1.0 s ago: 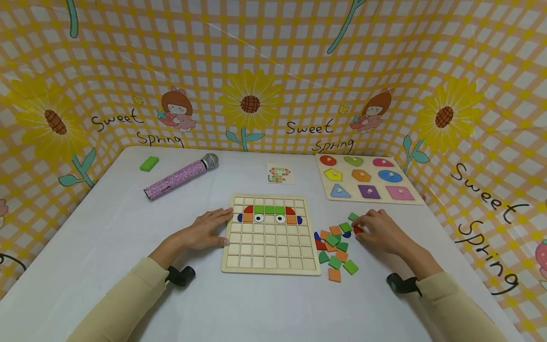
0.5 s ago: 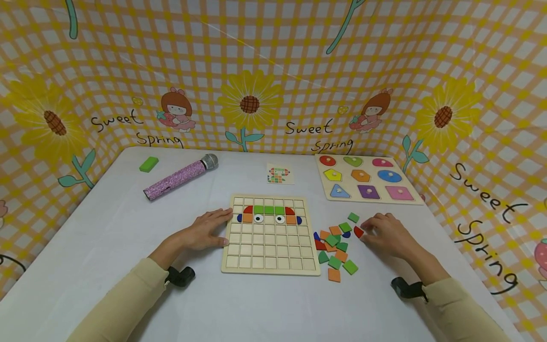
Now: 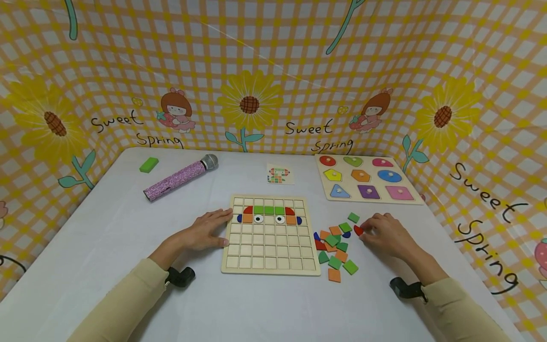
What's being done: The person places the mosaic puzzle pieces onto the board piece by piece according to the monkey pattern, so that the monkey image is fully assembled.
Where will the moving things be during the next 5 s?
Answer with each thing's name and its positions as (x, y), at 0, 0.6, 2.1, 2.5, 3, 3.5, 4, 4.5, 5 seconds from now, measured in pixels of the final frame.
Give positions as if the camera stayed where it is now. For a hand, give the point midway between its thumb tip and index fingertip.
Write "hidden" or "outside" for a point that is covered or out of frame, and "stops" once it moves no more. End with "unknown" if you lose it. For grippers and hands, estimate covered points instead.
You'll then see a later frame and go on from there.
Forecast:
red quarter-circle tile: (359, 231) (324, 224) (248, 228) stops
right hand: (374, 233) (339, 225) (266, 228) (266, 227) (266, 227) (286, 221) (333, 221) (361, 225) (361, 226)

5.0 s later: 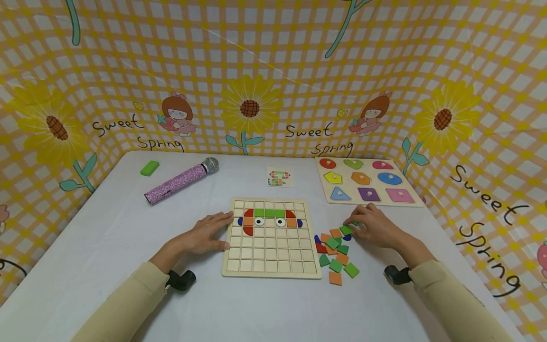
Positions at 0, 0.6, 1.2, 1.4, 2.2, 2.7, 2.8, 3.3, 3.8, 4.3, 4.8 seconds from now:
light green square tile: (345, 230) (337, 227) (292, 228) (277, 228) (259, 230) stops
right hand: (361, 229) (353, 227) (308, 228) (295, 229) (276, 228) (277, 231) (276, 231) (279, 228) (310, 224) (349, 227) (353, 240)

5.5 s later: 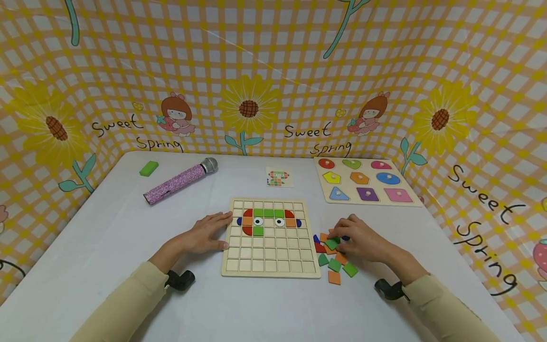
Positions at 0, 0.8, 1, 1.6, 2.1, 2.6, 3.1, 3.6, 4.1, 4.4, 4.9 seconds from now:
green square tile: (332, 243) (291, 233) (283, 228) stops
right hand: (344, 243) (307, 232) (299, 228) (297, 230) (297, 231) (310, 225) (338, 224) (364, 228) (346, 247) (335, 248) (335, 247)

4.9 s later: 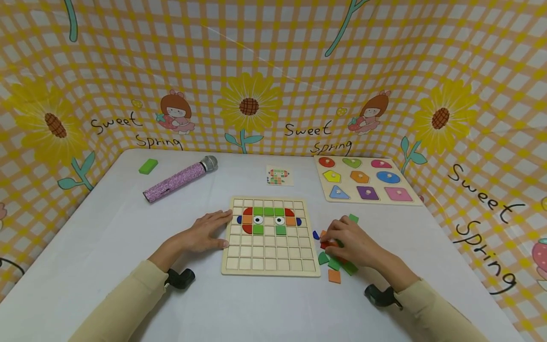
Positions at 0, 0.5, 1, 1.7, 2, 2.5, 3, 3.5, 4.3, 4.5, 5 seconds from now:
red quarter-circle tile: (326, 244) (325, 243) (324, 245) (324, 244) (311, 238) (292, 229) stops
right hand: (335, 246) (337, 244) (337, 246) (334, 246) (320, 239) (303, 231) (301, 230) (301, 229) (328, 238) (333, 251) (336, 259)

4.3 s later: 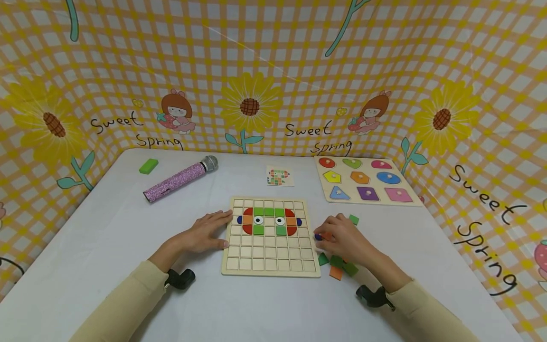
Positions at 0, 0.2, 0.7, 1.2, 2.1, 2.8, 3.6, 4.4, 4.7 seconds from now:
dark green quarter-circle tile: (323, 259) (323, 259) (323, 259) (323, 257) (265, 242) (248, 239) stops
right hand: (329, 238) (334, 251) (337, 259) (337, 255) (283, 241) (266, 239) (265, 239) (300, 237) (320, 237)

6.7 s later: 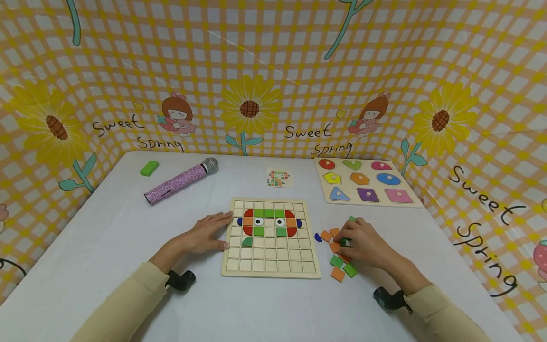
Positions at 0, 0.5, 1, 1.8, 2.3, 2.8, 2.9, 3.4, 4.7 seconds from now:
orange square tile: (335, 247) (332, 245) (312, 241) (261, 240) stops
right hand: (348, 246) (347, 245) (326, 241) (276, 240) (274, 241) (280, 239) (285, 237) (325, 235) (330, 236)

